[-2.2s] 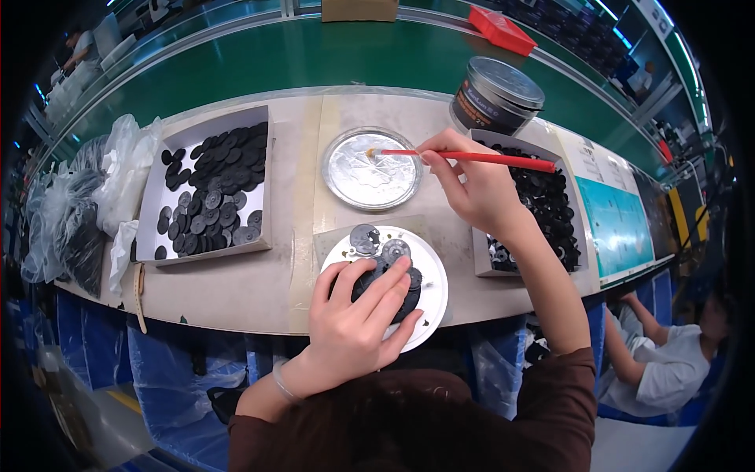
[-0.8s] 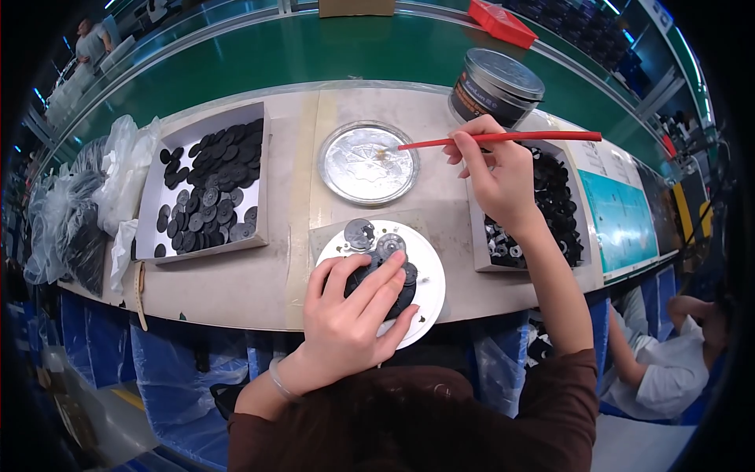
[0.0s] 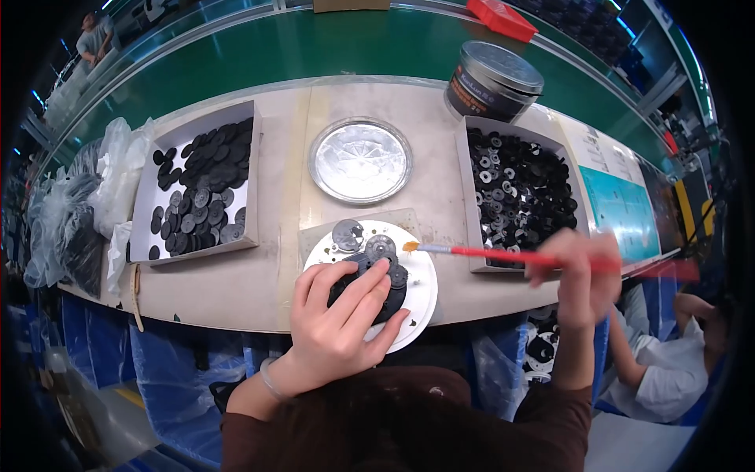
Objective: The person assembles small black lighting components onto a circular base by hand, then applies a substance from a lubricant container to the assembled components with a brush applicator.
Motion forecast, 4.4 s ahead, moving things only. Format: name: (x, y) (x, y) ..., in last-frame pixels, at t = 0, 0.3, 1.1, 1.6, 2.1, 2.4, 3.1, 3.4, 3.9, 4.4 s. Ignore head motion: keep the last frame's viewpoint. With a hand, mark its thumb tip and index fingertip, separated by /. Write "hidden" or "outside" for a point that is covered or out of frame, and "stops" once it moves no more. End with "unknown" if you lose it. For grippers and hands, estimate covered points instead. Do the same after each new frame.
red-handled brush: (549, 260) (531, 322) (539, 274) (537, 244) (535, 246) (536, 248) (521, 204) (471, 178) (459, 183) (459, 183)
white circular base with black gears: (370, 284) (364, 287) (369, 287) (369, 287) (368, 286) (366, 286) (372, 279) (381, 272) (366, 257) (302, 85)
left hand: (391, 309)/(382, 283) (392, 310)/(382, 284) (393, 309)/(384, 283) (393, 309)/(383, 283) (392, 309)/(383, 283) (392, 309)/(383, 283) (391, 307)/(385, 283) (396, 309)/(382, 286) (384, 280)/(361, 258) (311, 72)/(298, 67)
right hand: (571, 252)/(561, 249) (518, 335)/(523, 316) (547, 269)/(542, 266) (563, 225)/(549, 231) (564, 229)/(551, 238) (567, 229)/(555, 240) (540, 198)/(523, 196) (550, 186)/(532, 181) (579, 221)/(571, 204) (621, 277)/(616, 271)

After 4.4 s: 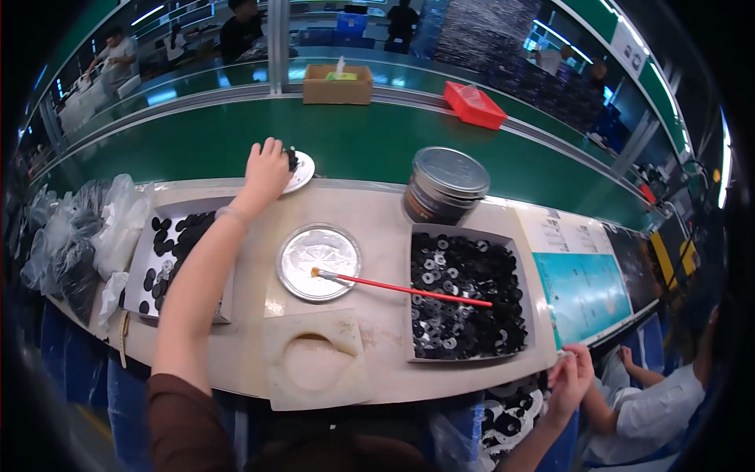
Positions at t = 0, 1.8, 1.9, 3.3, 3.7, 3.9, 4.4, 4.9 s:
white circular base with black gears: (290, 170) (216, 134) stops
white circular base with black gears: hidden hidden hidden (332, 356) (318, 351) (322, 361) (326, 366) (326, 366)
left hand: (291, 171)/(281, 164) (310, 370)/(305, 372) (310, 370)/(305, 373) (336, 383)/(318, 365) (344, 377)/(324, 362) (344, 384)/(324, 369) (353, 390)/(332, 375) (357, 386)/(335, 375)
right hand: (569, 353)/(564, 348) (499, 373)/(502, 371) (499, 373)/(503, 371) (368, 388)/(364, 384) (380, 356)/(383, 330) (374, 347)/(369, 320) (379, 349)/(369, 327) (219, 287)/(208, 278)

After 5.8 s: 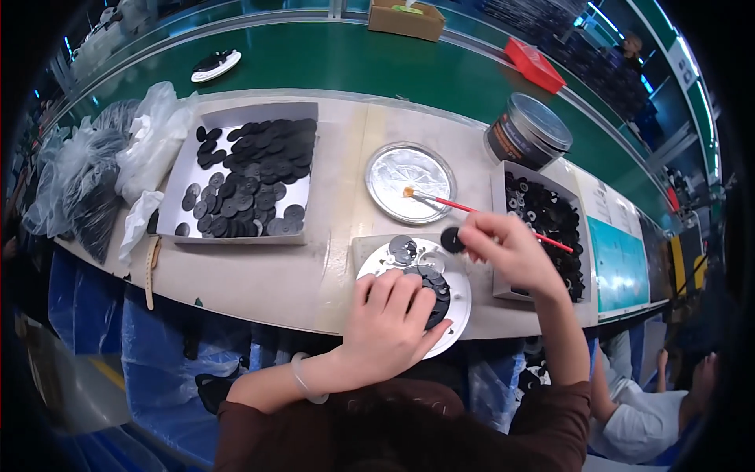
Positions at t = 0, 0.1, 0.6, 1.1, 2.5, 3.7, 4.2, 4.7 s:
flat black gear disc: (453, 240) (444, 261) (432, 262) stops
small black gear: hidden hidden hidden hidden (577, 250) (446, 278) (440, 287) (440, 288)
left hand: (439, 322)/(426, 301) (436, 324)/(425, 295) (434, 323)/(430, 279) (431, 323)/(427, 276) (424, 315)/(421, 274) (431, 316)/(421, 272) (431, 318)/(422, 272) (428, 320)/(432, 288)
right hand: (456, 232)/(461, 249) (451, 254)/(454, 268) (440, 262)/(445, 271) (434, 256)/(442, 267) (573, 255)/(577, 254) (442, 266)/(436, 272) (437, 277)/(436, 275) (524, 270)/(520, 263)

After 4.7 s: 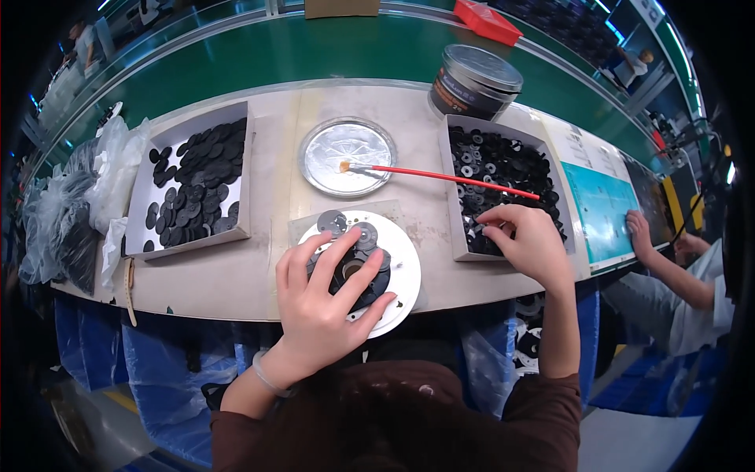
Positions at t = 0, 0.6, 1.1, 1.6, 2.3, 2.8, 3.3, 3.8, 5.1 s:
red-handled brush: (440, 176) (440, 176) (440, 176) (440, 176) (440, 176) (440, 176) (439, 177) (448, 143) (455, 117)
small black gear: hidden hidden (475, 220) (393, 234) (384, 241) (378, 252) hidden hidden hidden
right hand: (490, 228)/(486, 221) (477, 240)/(479, 227) (480, 225)/(484, 217) (399, 228)/(404, 246) (389, 244)/(396, 253) (382, 249)/(398, 257) (507, 194)/(512, 178) (502, 141)/(500, 123) (413, 123)/(408, 120)

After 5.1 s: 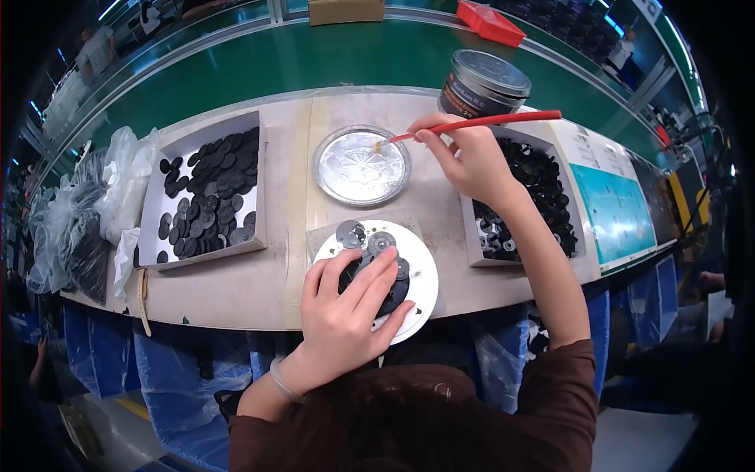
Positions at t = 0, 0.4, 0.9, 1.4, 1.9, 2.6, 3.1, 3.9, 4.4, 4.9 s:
red-handled brush: (466, 124) (480, 122) (559, 256) (551, 262) (549, 270) (543, 257) (544, 250) (547, 237) (540, 264) (540, 263)
right hand: (426, 132)/(421, 128) (496, 105)/(479, 114) (529, 258)/(531, 249) (494, 259)/(500, 252) (492, 262)/(497, 258) (496, 254)/(498, 251) (517, 248)/(512, 243) (546, 229)/(533, 228) (521, 254)/(509, 251) (513, 254)/(505, 254)

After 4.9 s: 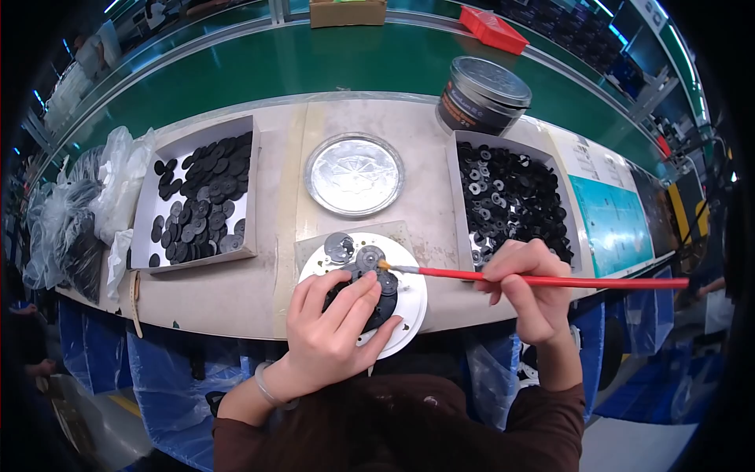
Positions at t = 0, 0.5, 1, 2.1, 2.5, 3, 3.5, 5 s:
red-handled brush: (533, 281) (540, 265) (452, 183) (430, 180) stops
white circular base with black gears: (362, 295) (360, 296) (359, 295) (276, 186) (282, 105) (285, 58) (355, 60) (355, 60)
left hand: (384, 317)/(374, 291) (385, 315)/(372, 289) (385, 315)/(374, 289) (289, 209)/(278, 180) (278, 115)/(277, 101) (272, 79)/(272, 63) (340, 254)/(344, 251) (368, 292)/(362, 293)
right hand: (503, 275)/(496, 273) (526, 258)/(512, 262) (461, 177)/(448, 169) (540, 221)/(534, 207) (556, 216)/(550, 204) (580, 232)/(576, 227) (600, 297)/(592, 300) (550, 348)/(554, 341)

